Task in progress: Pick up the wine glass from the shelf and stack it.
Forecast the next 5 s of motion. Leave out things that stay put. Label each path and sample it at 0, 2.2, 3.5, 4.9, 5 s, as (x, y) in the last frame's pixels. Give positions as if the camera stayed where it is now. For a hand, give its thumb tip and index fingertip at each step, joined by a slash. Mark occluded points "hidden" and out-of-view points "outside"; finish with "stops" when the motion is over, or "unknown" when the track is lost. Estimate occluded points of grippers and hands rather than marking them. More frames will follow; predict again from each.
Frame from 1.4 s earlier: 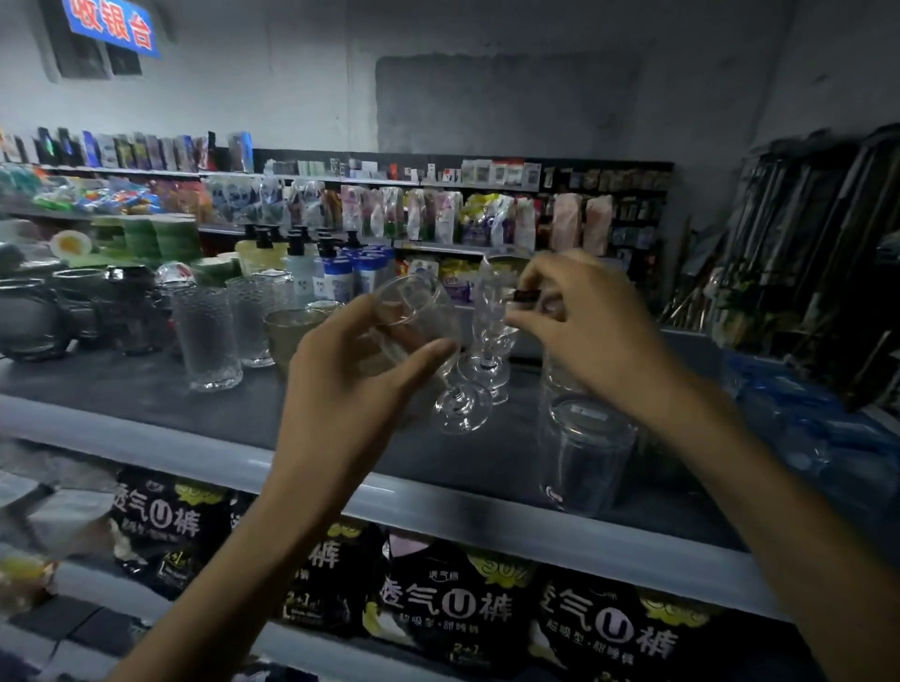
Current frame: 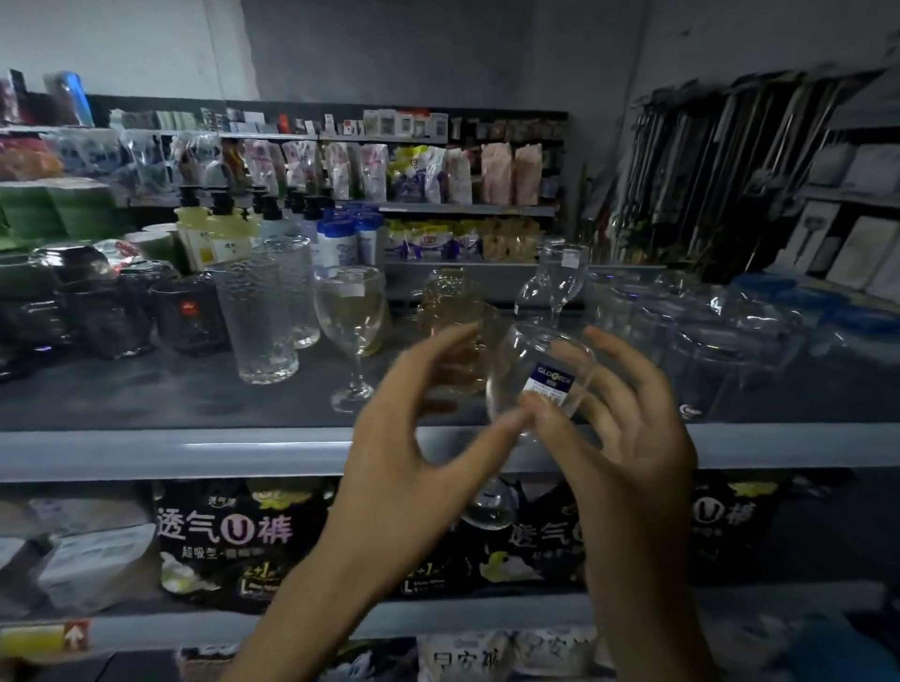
clear wine glass with dark label: (526, 408) (808, 389) (641, 461) (560, 291) (557, 290)
clear wine glass with dark label: (565, 278) (653, 348) (535, 474) (634, 346) (623, 339)
left hand: (515, 406)/(483, 325) (691, 329)/(635, 327) (644, 465)/(590, 436) (658, 340)/(608, 324) (649, 321)/(607, 318)
right hand: (530, 405)/(584, 333) (874, 385)/(706, 348) (710, 608)/(709, 525) (545, 261)/(568, 256) (542, 262)/(562, 252)

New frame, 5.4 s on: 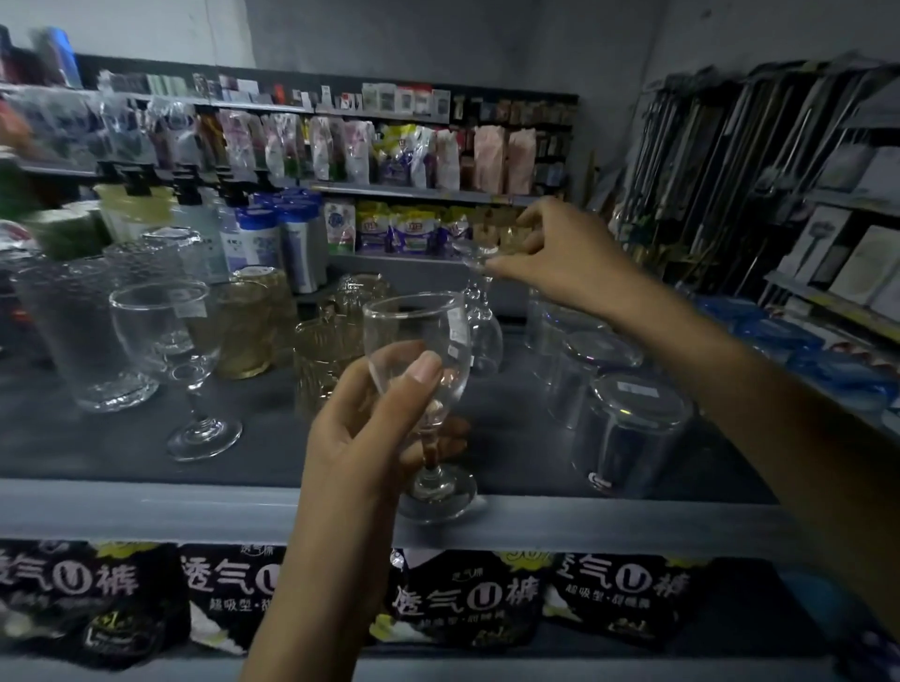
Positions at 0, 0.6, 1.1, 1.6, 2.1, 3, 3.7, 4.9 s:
clear wine glass with dark label: (478, 316) (477, 323) (472, 312) (473, 314) (474, 317) (472, 316) (490, 365) hidden
clear wine glass with dark label: (422, 387) (373, 393) (419, 514) (472, 618) (467, 629) (441, 623) (264, 653) (485, 381)
left hand: (433, 374)/(440, 355) (384, 396)/(393, 360) (479, 576)/(443, 477) (493, 680)/(467, 532) outside/(464, 533) outside/(447, 538) outside/(238, 481) (487, 454)/(458, 417)
right hand: (479, 270)/(518, 235) (463, 376)/(483, 379) (473, 344)/(491, 352) (456, 357)/(495, 340) (464, 368)/(504, 340) (463, 368)/(498, 341) (400, 474)/(397, 439) (499, 426)/(503, 370)

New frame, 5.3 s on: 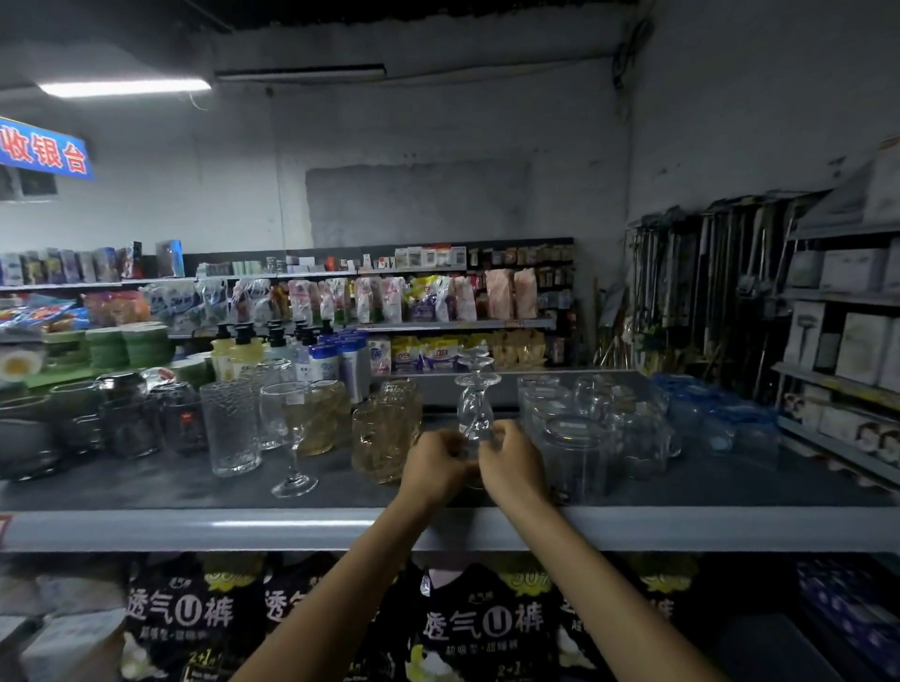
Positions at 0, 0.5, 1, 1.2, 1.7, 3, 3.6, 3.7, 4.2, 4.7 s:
left hand: (484, 467)/(473, 454) (492, 449)/(465, 433) (480, 447)/(458, 438) (472, 446)/(454, 437) (461, 456)/(464, 437) (470, 437)/(463, 403) (477, 447)/(467, 399) (476, 445)/(465, 402) (468, 435)/(459, 409) (386, 420)/(387, 395)
right hand: (485, 439)/(488, 426) (481, 432)/(488, 427) (487, 443)/(488, 438) (499, 446)/(492, 439) (492, 451)/(485, 445) (487, 451)/(489, 419) (493, 455)/(484, 409) (494, 456)/(482, 412) (486, 444)/(484, 413) (446, 415)/(439, 393)

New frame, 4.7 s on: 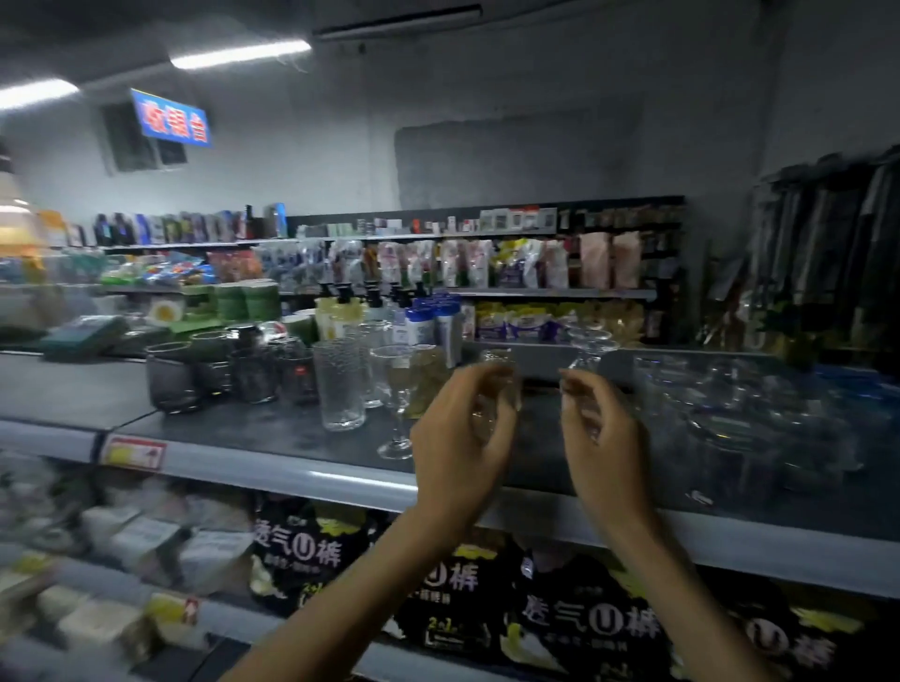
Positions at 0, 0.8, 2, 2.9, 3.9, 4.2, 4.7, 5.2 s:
clear wine glass with white sticker: (395, 394) (380, 367) (620, 453) (598, 413) stops
left hand: (506, 396)/(508, 369) (364, 341)/(360, 351) (576, 512)/(532, 468) (598, 450)/(579, 415) stops
right hand: (567, 395)/(560, 370) (376, 397)/(400, 342) (605, 464)/(625, 413) (582, 422)/(604, 383) (600, 420)/(608, 403) (600, 422)/(608, 402) stops

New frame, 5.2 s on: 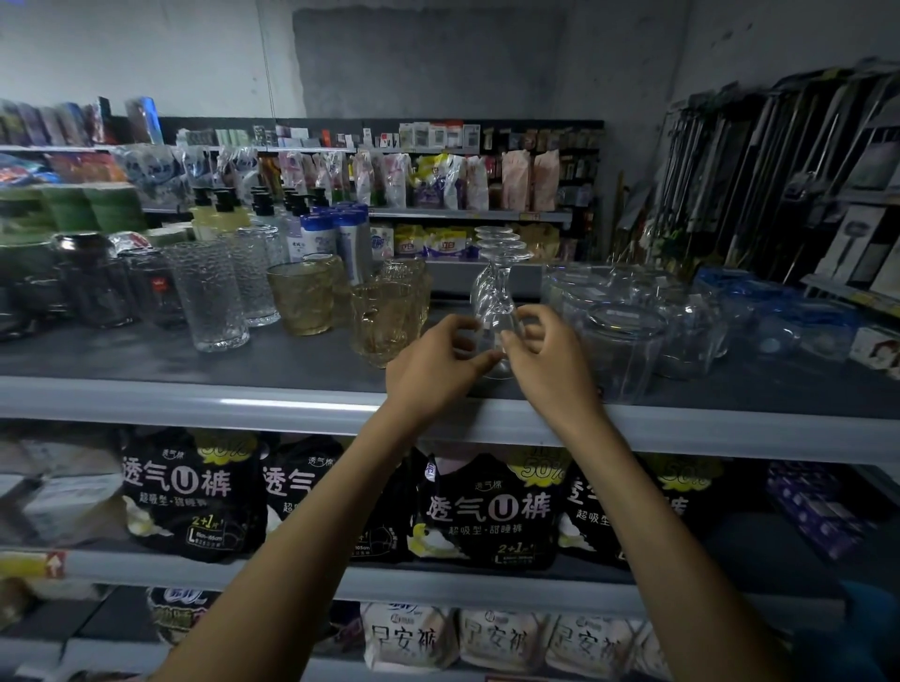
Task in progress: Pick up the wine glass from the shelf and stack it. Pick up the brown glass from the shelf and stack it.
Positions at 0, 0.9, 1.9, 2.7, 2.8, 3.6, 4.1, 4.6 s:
ribbed amber glass mug with red sticker: (384, 322) (384, 322) (374, 321) (292, 323) (288, 323) (257, 326) stops
dimpled brown glass cup: (402, 284) (402, 284) hidden (413, 309) (421, 308) (418, 312) (396, 293) (380, 286)
left hand: (505, 348)/(481, 323) (383, 366)/(391, 341) (314, 328)/(321, 285) (277, 319)/(260, 298) (275, 314)/(256, 298) (256, 331)/(234, 285) (363, 332)/(372, 231) (386, 273)/(353, 241)
right hand: (506, 328)/(514, 311) (482, 338)/(487, 307) (345, 338)/(368, 298) (346, 318)/(345, 264) (368, 312)/(380, 259) (369, 318)/(383, 302) (378, 289)/(411, 267) (401, 268)/(400, 257)

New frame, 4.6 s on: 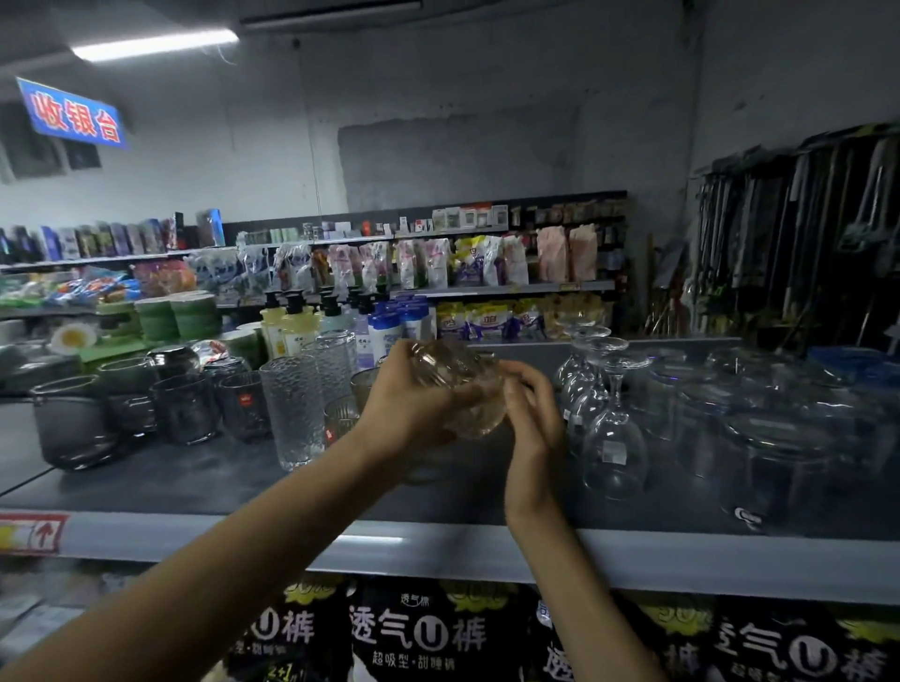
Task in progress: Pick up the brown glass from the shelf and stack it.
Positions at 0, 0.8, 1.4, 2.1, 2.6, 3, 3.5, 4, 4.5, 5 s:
dimpled brown glass cup: (461, 387) (509, 403) (484, 406) (481, 402) (482, 398) stops
left hand: (493, 390)/(451, 355) (488, 418)/(477, 436) (477, 429)/(451, 404) (477, 429)/(462, 396) (484, 400)/(461, 380) (480, 402)/(457, 372) (474, 395)/(452, 379) stops
right hand: (506, 382)/(501, 369) (491, 396)/(548, 371) (492, 408)/(504, 390) (500, 427)/(498, 400) (495, 406)/(499, 371) (488, 408)/(505, 372) (484, 408)/(500, 392) (486, 405)/(502, 378) stops

